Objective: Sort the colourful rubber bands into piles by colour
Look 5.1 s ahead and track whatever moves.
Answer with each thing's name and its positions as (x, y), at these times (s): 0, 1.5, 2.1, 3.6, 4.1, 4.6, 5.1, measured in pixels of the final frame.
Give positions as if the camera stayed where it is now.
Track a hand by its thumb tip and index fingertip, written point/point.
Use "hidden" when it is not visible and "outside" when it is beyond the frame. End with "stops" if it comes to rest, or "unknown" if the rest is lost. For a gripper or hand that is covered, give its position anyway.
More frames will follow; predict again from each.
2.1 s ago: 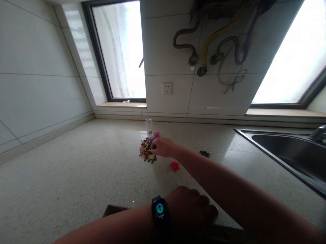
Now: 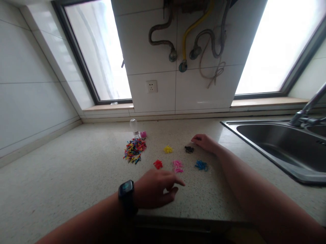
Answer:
left hand: (174, 190)/(183, 186) (131, 147)/(132, 147) (131, 140)/(131, 141) (120, 140)/(123, 140) (122, 144)/(125, 144) stops
right hand: (193, 140)/(192, 142) (192, 141)/(192, 142) (192, 141)/(192, 142) (192, 141)/(192, 143) (186, 138)/(185, 139) (148, 148)/(147, 147) (143, 146)/(144, 145)

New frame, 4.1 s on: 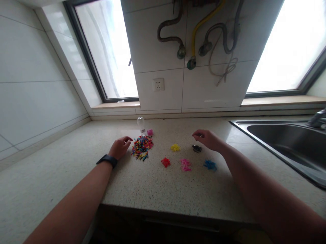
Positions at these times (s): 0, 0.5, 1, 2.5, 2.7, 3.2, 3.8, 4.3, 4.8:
pink rubber band: hidden hidden (149, 142) (170, 147) (179, 148) (175, 157) (184, 151) (189, 163) hidden
pink rubber band: hidden hidden hidden hidden hidden (173, 158) (176, 160) (177, 162) (185, 160)
left hand: (130, 141)/(132, 141) (130, 141)/(132, 142) (130, 141)/(133, 142) (134, 141)/(135, 141) (150, 144)/(152, 142) (174, 159)/(173, 159) (173, 162)/(172, 161) (175, 165)/(174, 164) (177, 168)/(184, 160)
right hand: (194, 137)/(192, 137) (155, 146)/(154, 145) (150, 144)/(151, 143) (172, 146)/(169, 147) (181, 149)/(177, 149) (178, 158)/(175, 159) (186, 151)/(184, 150) (194, 164)/(190, 164) (192, 154)/(190, 155)

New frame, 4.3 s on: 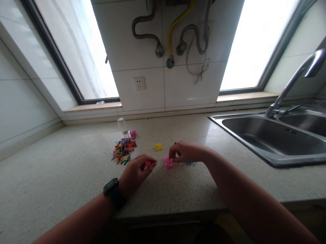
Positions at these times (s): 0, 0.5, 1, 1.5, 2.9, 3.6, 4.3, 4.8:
pink rubber band: (157, 161) (165, 158) (167, 161) hidden hidden hidden hidden hidden
left hand: (156, 165)/(156, 164) (158, 167)/(165, 158) (160, 172)/(169, 163) (146, 159)/(152, 157) (114, 147)/(116, 147) (114, 147)/(114, 147) (112, 145)/(113, 146) (115, 145)/(114, 144)
right hand: (174, 161)/(171, 161) (172, 152)/(171, 153) (172, 151)/(171, 153) (173, 149)/(173, 150) (171, 151)/(171, 153) stops

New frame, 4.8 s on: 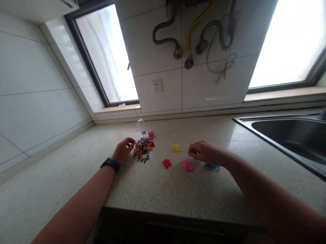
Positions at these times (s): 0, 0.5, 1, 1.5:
red rubber band: (134, 144) (158, 155) stops
left hand: (136, 143)/(135, 143) (156, 156)/(158, 154) (156, 155)/(156, 154) (156, 154)/(155, 155)

